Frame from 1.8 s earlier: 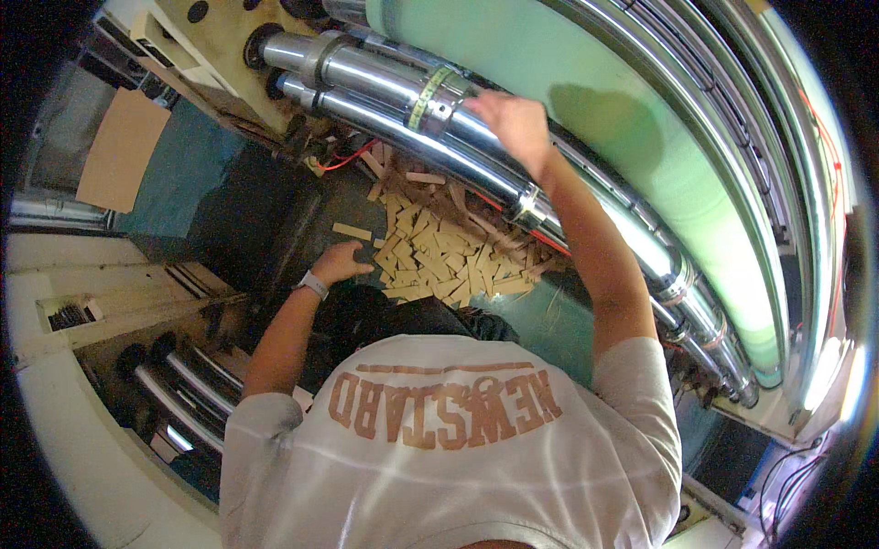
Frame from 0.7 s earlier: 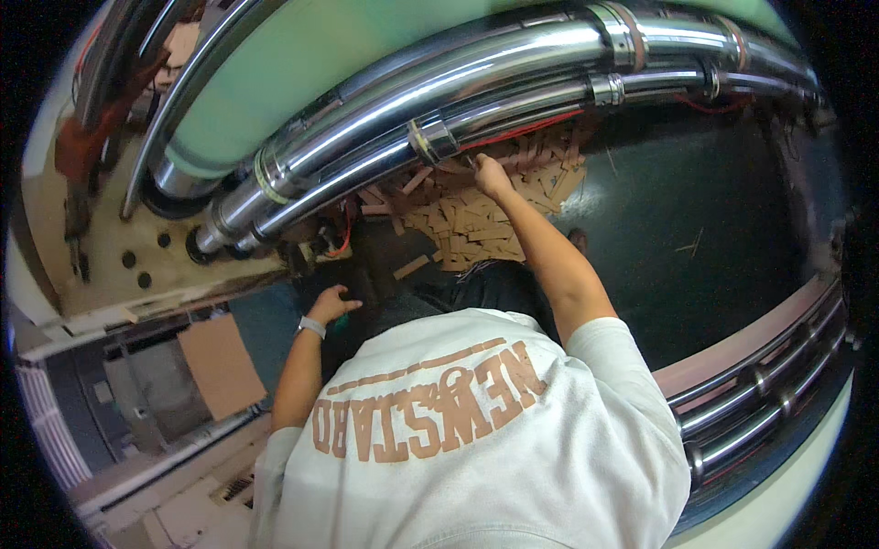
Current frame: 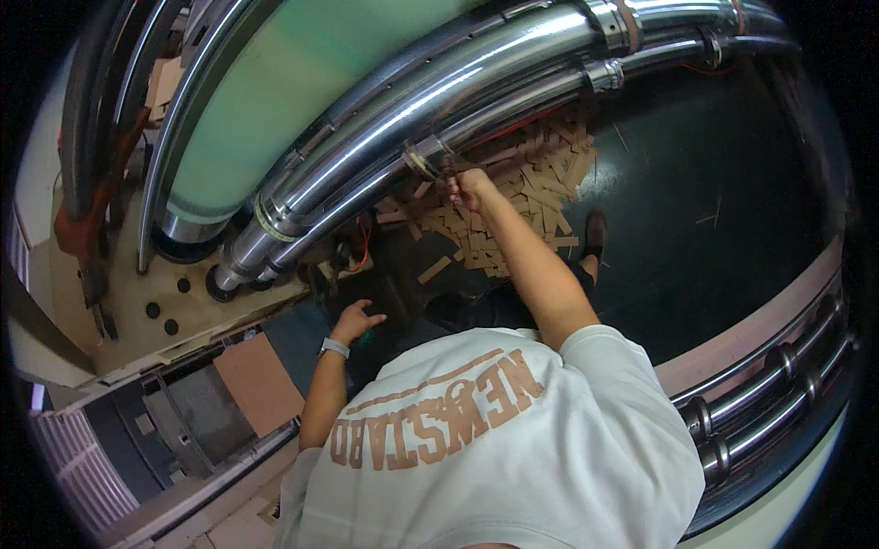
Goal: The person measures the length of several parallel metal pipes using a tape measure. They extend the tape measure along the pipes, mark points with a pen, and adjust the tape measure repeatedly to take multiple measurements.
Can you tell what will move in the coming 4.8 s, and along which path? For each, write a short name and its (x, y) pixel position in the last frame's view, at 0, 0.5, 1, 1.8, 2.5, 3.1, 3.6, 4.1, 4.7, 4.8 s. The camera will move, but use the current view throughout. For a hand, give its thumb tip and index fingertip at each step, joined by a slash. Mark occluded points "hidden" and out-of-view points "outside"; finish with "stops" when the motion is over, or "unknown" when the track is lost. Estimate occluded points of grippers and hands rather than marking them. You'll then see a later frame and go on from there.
green tape measure: (363, 336) (395, 367) (408, 374) (396, 397) (403, 378) (382, 362) (350, 358) (353, 344) (380, 345) (384, 347)
metal hex key: (448, 177) (464, 172) (455, 179) (434, 266) (453, 203) (397, 254) (389, 258) (386, 262) (431, 310) (427, 305)
small steel shaft collar: (429, 158) (429, 158) (429, 158) (429, 158) (413, 166) (355, 214) (352, 224) (348, 226) (340, 224) (340, 224)
left hand: (384, 321)/(366, 303) (407, 348)/(392, 340) (413, 367)/(404, 359) (401, 381)/(389, 374) (408, 361)/(398, 351) (388, 351)/(379, 337) (359, 342)/(352, 326) (361, 332)/(355, 311) (392, 323)/(367, 284) (396, 324)/(368, 283)
right hand: (455, 179)/(449, 183) (464, 171)/(461, 178) (468, 165)/(472, 151) (407, 223)/(405, 231) (452, 156)/(430, 178) (391, 197)/(374, 214) (384, 204)/(370, 215) (378, 206)/(365, 218) (424, 317)/(430, 323) (418, 316)/(423, 321)

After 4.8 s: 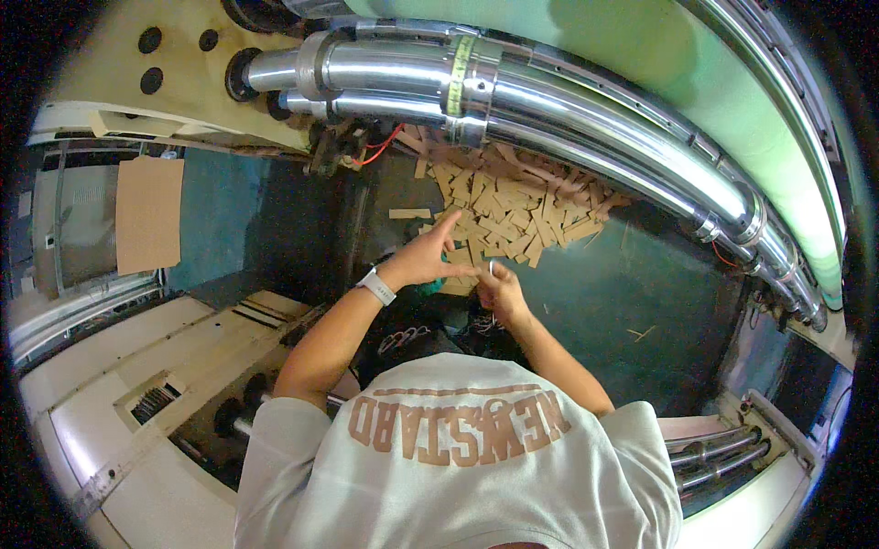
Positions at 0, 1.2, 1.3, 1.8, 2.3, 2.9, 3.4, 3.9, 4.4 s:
green tape measure: (430, 283) (427, 208) (423, 197) (422, 163) (411, 153) (417, 145) (405, 144) (401, 138) (399, 137)
metal hex key: (492, 269) (683, 272) (699, 271) hidden hidden (457, 183) (452, 177) (443, 178) (441, 175)
left hand: (468, 271)/(455, 208) (446, 204)/(442, 195) (446, 190)/(439, 183) (456, 153)/(448, 150) (451, 133)/(446, 128) (451, 128)/(443, 126) (437, 128)/(432, 127) (437, 126)/(431, 120) (436, 124)/(429, 121)
right hand: (474, 272)/(474, 280) (702, 245)/(699, 251) (717, 239)/(715, 246) (722, 241)/(721, 240) (659, 230)/(653, 233) (490, 145)/(468, 149) (495, 137)/(465, 136) (490, 137)/(462, 135) (488, 139)/(460, 136)

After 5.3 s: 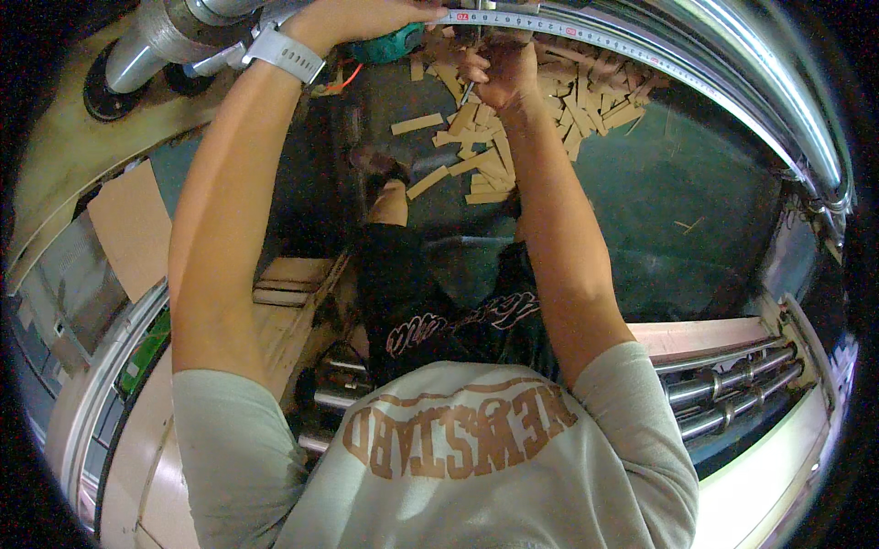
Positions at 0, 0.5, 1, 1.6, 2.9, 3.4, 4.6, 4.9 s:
green tape measure: (385, 45) (383, 49) (382, 46) (388, 56) stops
left hand: (449, 16)/(421, 23) (447, 17)/(425, 17) (447, 17)/(421, 22) (464, 15)/(426, 1) (478, 12)/(426, 26) (482, 6)/(432, 8) stops

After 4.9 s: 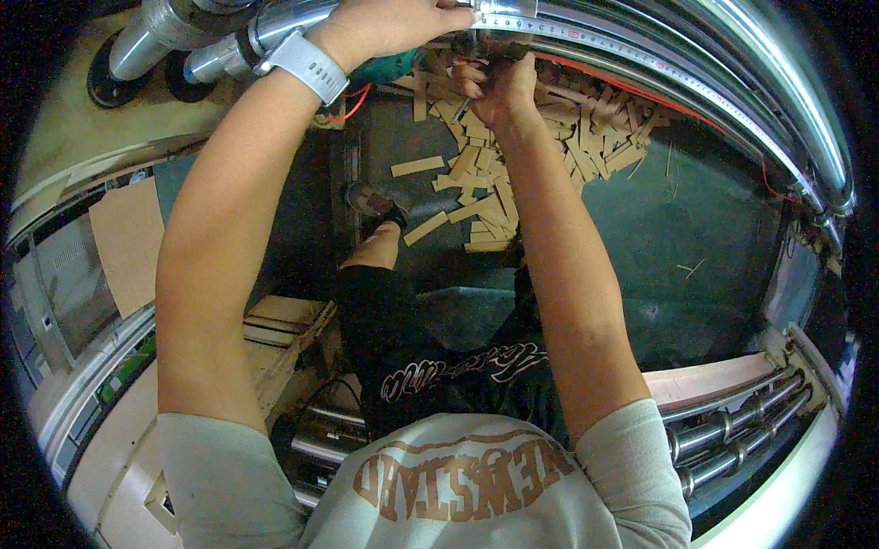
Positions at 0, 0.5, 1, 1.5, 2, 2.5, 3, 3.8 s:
green tape measure: (386, 65) (384, 65) (385, 67) (387, 72) (387, 69) (387, 70) (389, 69) (393, 190)
metal hex key: (461, 110) (462, 109) (463, 113) (536, 188) (507, 70) (508, 72) (508, 66) (517, 82)
left hand: (481, 13)/(429, 24) (484, 13)/(434, 19) (479, 17)/(423, 23) (477, 17)/(420, 30) (476, 17)/(413, 38) (476, 18)/(413, 39) (474, 19)/(416, 35) (472, 129)/(436, 131)
right hand: (508, 40)/(470, 42) (507, 39)/(470, 38) (514, 46)/(471, 42) (524, 125)/(510, 137) (522, 93)/(518, 79) (532, 95)/(525, 83) (535, 92)/(521, 79) (504, 88)/(495, 86)

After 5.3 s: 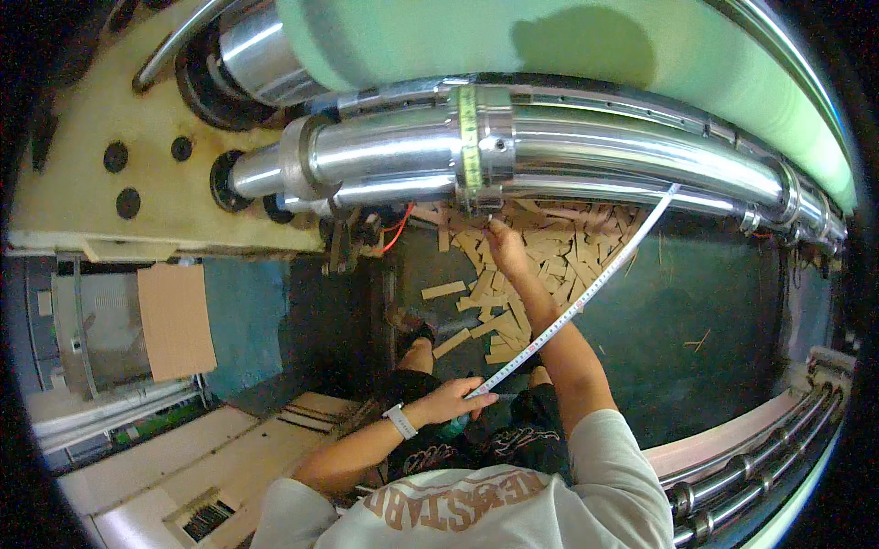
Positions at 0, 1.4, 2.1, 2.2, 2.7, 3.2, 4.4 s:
green tape measure: (455, 423) (475, 442) (397, 352) (396, 348) (407, 335) (431, 323) (446, 181)
metal hex key: (489, 222) (571, 349) (630, 312) (619, 274) (531, 211) (515, 163) (520, 168)
left hand: (494, 400)/(483, 404) (492, 428)/(499, 395) (416, 351)/(396, 304) (415, 347)/(398, 300) (417, 337)/(408, 293) (435, 303)/(435, 275) (477, 186)/(470, 95)
right hand: (486, 231)/(484, 223) (564, 351)/(561, 352) (622, 319)/(616, 322) (612, 290)/(607, 292) (534, 237)/(525, 240) (514, 189)/(501, 202) (531, 176)/(550, 193)

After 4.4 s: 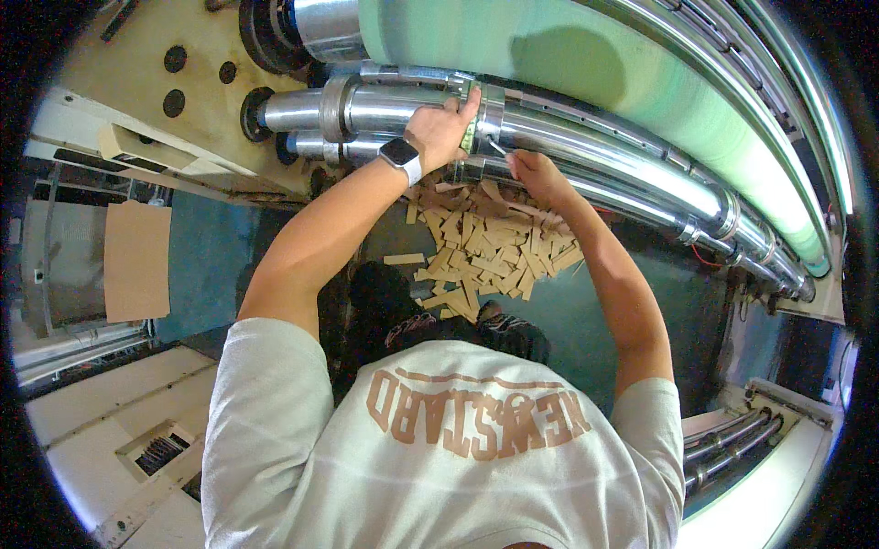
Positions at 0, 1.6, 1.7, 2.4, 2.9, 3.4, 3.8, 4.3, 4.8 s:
green tape measure: (442, 148) hidden hidden hidden (363, 186) (375, 214) (383, 247) (392, 256) (386, 270)
metal hex key: (500, 150) (500, 139) (502, 138) (500, 143) (455, 148) (457, 142) (456, 142) (507, 136) (503, 131)
left hand: (464, 157)/(476, 89) (459, 149)/(473, 84) (460, 151)/(473, 85) (459, 150)/(471, 84) (397, 163)/(370, 113) (400, 201)/(394, 178) (408, 234)/(398, 219) (414, 243)/(405, 227) (409, 254)/(396, 241)
right hand: (508, 156)/(519, 172) (509, 146)/(519, 155) (509, 147)/(517, 156) (501, 155)/(508, 164) (427, 142)/(413, 152) (430, 135)/(410, 151) (460, 162)/(458, 161) (519, 140)/(535, 141) (514, 132)/(523, 130)

